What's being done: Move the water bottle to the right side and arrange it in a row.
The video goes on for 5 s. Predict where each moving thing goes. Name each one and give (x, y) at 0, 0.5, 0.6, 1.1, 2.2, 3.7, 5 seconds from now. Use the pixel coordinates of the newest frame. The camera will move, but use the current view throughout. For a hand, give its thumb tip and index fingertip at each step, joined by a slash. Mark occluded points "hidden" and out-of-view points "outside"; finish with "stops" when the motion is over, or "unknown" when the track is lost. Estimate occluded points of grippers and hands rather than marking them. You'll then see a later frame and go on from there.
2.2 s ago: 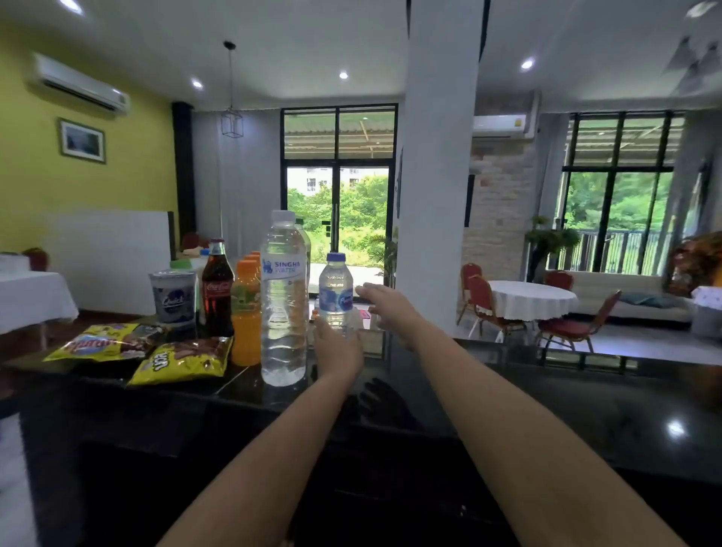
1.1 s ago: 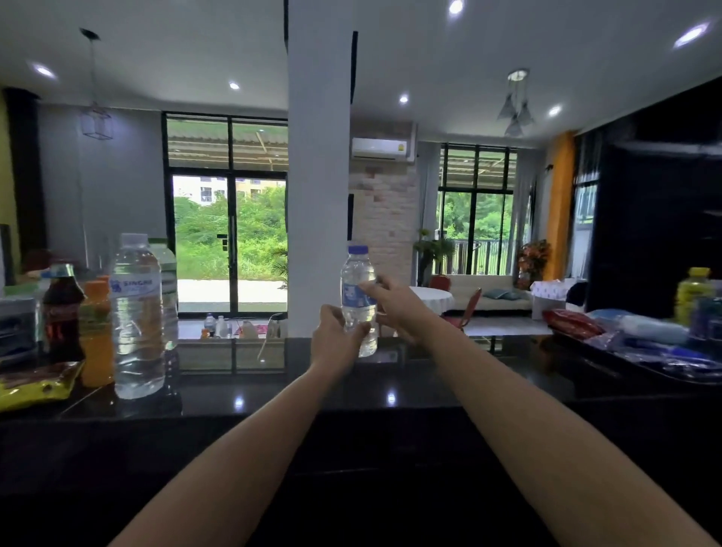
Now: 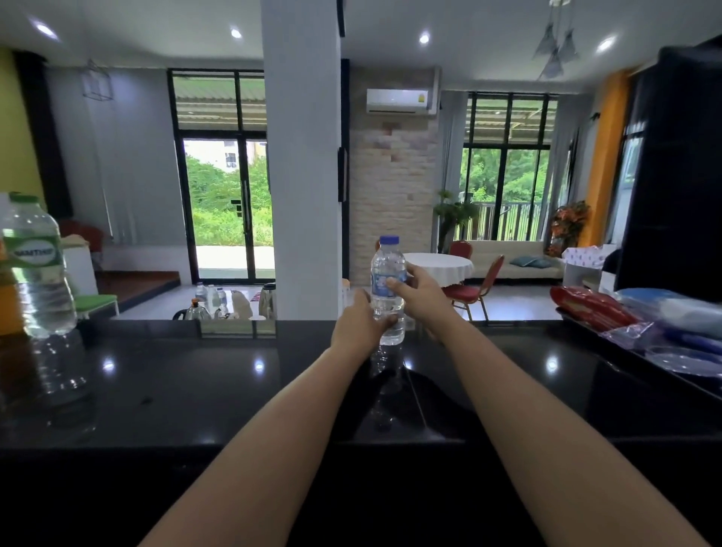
tall white-capped Singha water bottle: outside outside outside outside outside (341, 273) (348, 274)
left hand: (395, 316)/(371, 304) (375, 315)/(360, 302) (350, 312)/(339, 299) (112, 299)/(111, 252) outside (340, 249)/(325, 221) (35, 224)/(25, 193)
right hand: (386, 282)/(395, 266) (388, 287)/(396, 270) (390, 293)/(398, 274) (230, 345)/(267, 300) outside (327, 313)/(349, 289) (95, 318)/(143, 295)

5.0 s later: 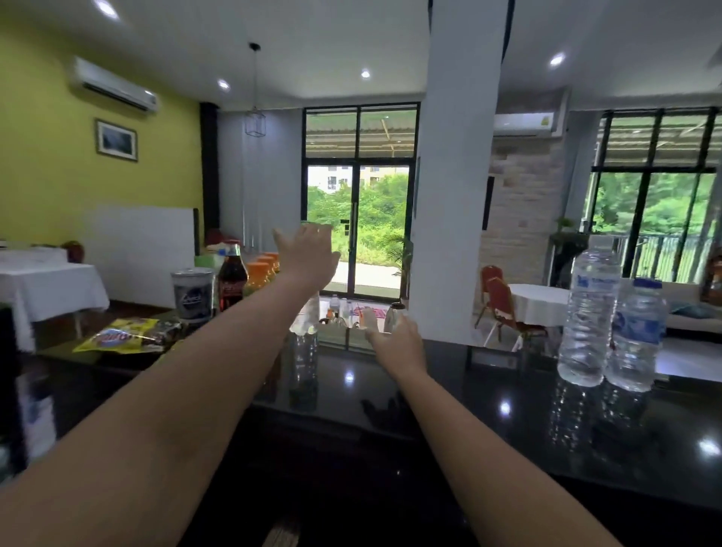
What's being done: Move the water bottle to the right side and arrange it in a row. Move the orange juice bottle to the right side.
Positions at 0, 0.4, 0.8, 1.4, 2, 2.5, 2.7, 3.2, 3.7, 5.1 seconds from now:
green-capped Namthip water bottle: (307, 310) (301, 278) (303, 278) (367, 276) (535, 317) (538, 309) (541, 309) (541, 303) stops
orange juice bottle: (256, 281) (256, 281) (256, 281) (256, 281) (256, 281) (256, 281) (256, 281) (256, 281) hidden (288, 307)
orange juice bottle: (265, 268) (265, 268) (265, 268) (265, 268) (265, 268) (265, 268) (265, 268) (265, 268) hidden (259, 300)
left hand: (338, 248)/(330, 224) (316, 233)/(298, 204) (319, 246)/(304, 217) (386, 247)/(377, 200) (564, 282)/(550, 233) (576, 275)/(556, 236) (578, 275)/(558, 238) (523, 298)/(505, 251) (326, 272)/(320, 244) (271, 268)/(267, 259)
right hand: (367, 328)/(391, 312) (302, 316)/(333, 303) (289, 303)/(307, 295) (351, 307)/(372, 287) (517, 352)/(530, 333) (536, 343)/(555, 326) (539, 344)/(558, 327) (522, 356)/(538, 336) (361, 349)/(386, 319) (280, 327)/(295, 322)

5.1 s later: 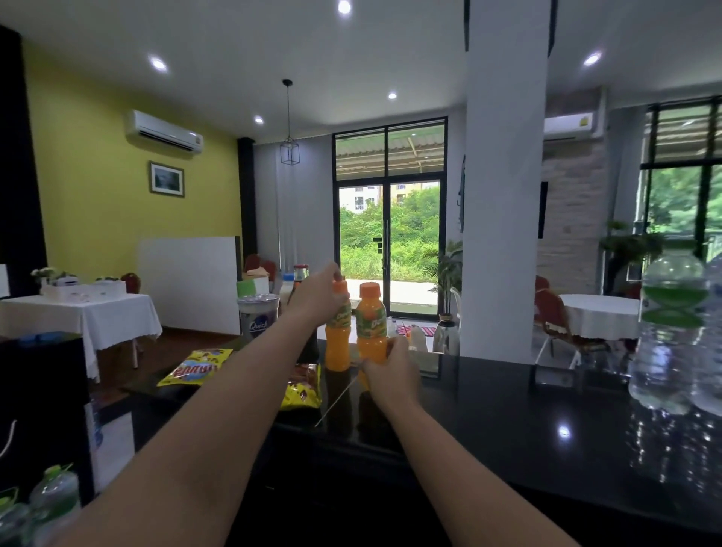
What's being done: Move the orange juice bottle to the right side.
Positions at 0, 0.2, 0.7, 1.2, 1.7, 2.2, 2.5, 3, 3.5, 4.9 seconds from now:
orange juice bottle: (371, 333) (404, 328) (620, 350) (665, 364) (640, 353) (645, 353) (641, 333) stops
orange juice bottle: (337, 326) (346, 328) (516, 323) (617, 347) (608, 342) (612, 329) stops
orange juice bottle: (340, 315) (340, 315) (340, 315) (340, 315) (340, 315) (340, 315) (340, 315) (340, 315) (345, 319) (682, 387)
left hand: (347, 291)/(342, 282) (359, 287)/(355, 280) (520, 278)/(514, 266) (633, 302)/(635, 293) (620, 290)/(624, 288) (582, 298)/(585, 283) (476, 295)/(464, 280) (361, 278)/(358, 255) (360, 282)/(358, 271) (715, 355)/(700, 305)
right hand: (363, 355)/(379, 349) (392, 349)/(413, 342) (581, 371)/(613, 355) (627, 386)/(654, 378) (612, 379)/(642, 370) (607, 382)/(652, 378) (506, 362)/(536, 342) (351, 347)/(374, 331) (333, 334)/(353, 324) (662, 420)/(693, 414)

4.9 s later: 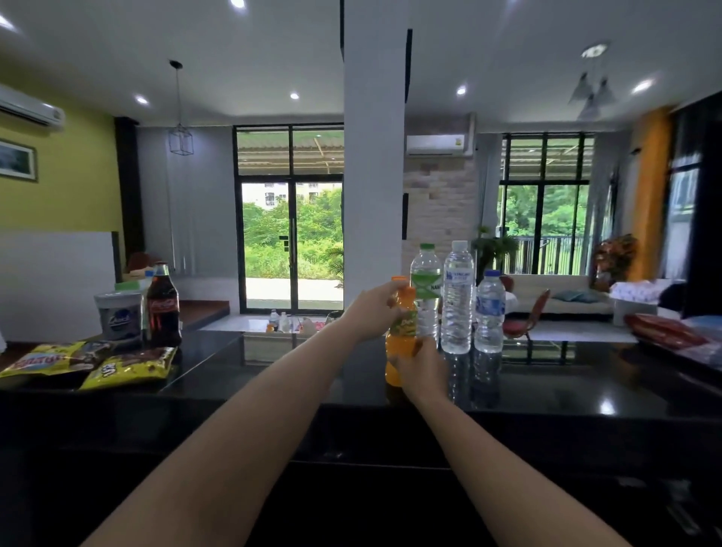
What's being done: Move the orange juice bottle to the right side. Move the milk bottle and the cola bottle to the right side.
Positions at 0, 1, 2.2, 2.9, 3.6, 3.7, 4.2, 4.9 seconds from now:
glass Coca-Cola bottle: (164, 307) (164, 307) (158, 302) (208, 292) (342, 321) (344, 321) (342, 319) (376, 306)
blue-capped milk bottle: (147, 299) (147, 299) (147, 304) (161, 307) (298, 322) (299, 323) (307, 322) (345, 309)
left hand: (407, 310)/(409, 282) (381, 317)/(376, 282) (145, 276)/(148, 262) (177, 280)/(172, 272) (308, 284)/(303, 278) (309, 286)/(305, 277) (298, 317)/(311, 278) (336, 305)/(345, 268)
right hand: (392, 352)/(408, 347) (396, 341)/(411, 334) (144, 319)/(164, 302) (201, 298)/(223, 280) (323, 327)/(349, 304) (325, 326)/(351, 305) (333, 291)/(340, 266) (369, 276)/(371, 265)

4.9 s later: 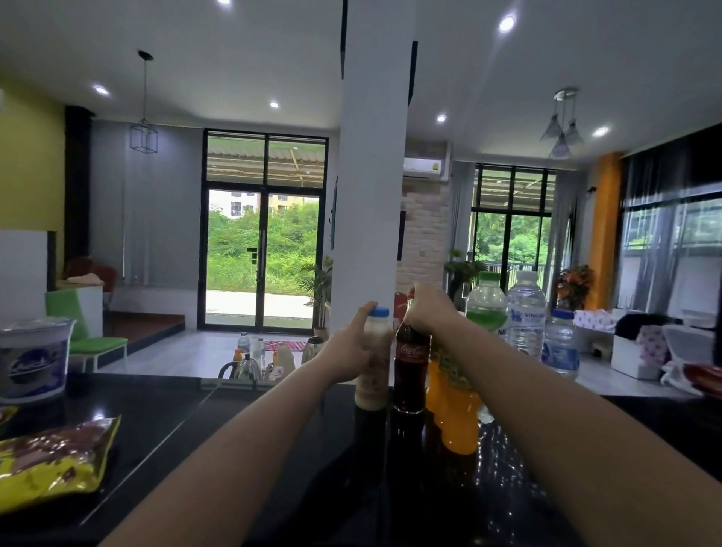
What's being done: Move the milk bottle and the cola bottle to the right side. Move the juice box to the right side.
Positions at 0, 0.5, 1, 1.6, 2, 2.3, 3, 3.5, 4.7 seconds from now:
red and white juice box: hidden hidden outside outside outside outside outside (295, 517) (316, 434)
orange juice box: hidden hidden outside outside outside outside outside outside (351, 449)
left hand: (364, 354)/(376, 302) (375, 355)/(362, 306) (356, 481)/(336, 420) outside outside outside outside (291, 542)/(268, 507) (308, 452)/(309, 368)
right hand: (408, 315)/(408, 299) (407, 305)/(407, 292) (381, 474)/(397, 417) outside outside outside outside (386, 539)/(407, 516) (367, 430)/(367, 370)

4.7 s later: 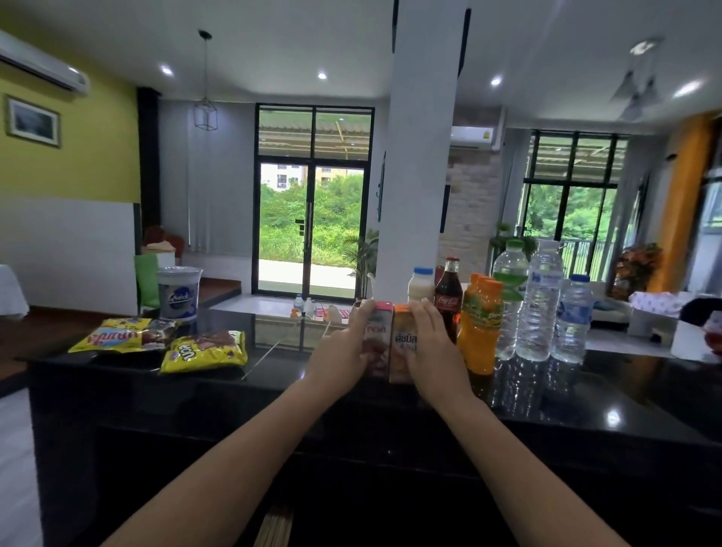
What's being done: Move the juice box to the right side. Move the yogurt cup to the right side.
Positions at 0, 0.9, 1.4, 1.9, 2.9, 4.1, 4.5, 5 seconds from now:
red and white juice box: (377, 341) (364, 308) (370, 308) hidden hidden (365, 289) stops
orange juice box: (402, 344) (380, 314) (387, 314) (401, 312) stops
white and blue yogurt cup: (179, 293) (179, 293) (179, 293) (179, 293) (176, 292) (325, 313) (333, 310) (321, 306)
left hand: (370, 354)/(372, 299) (360, 313)/(359, 275) (364, 320)/(359, 276) (291, 277)/(287, 248) (171, 284)/(167, 274) (320, 291)/(316, 288) (327, 290)/(325, 285) (278, 289)/(277, 267)
right hand: (411, 342)/(412, 302) (378, 315)/(389, 283) (386, 317)/(396, 284) (330, 284)/(342, 254) (192, 283)/(192, 273) (337, 295)/(337, 291) (346, 289)/(342, 291) (318, 289)/(322, 284)

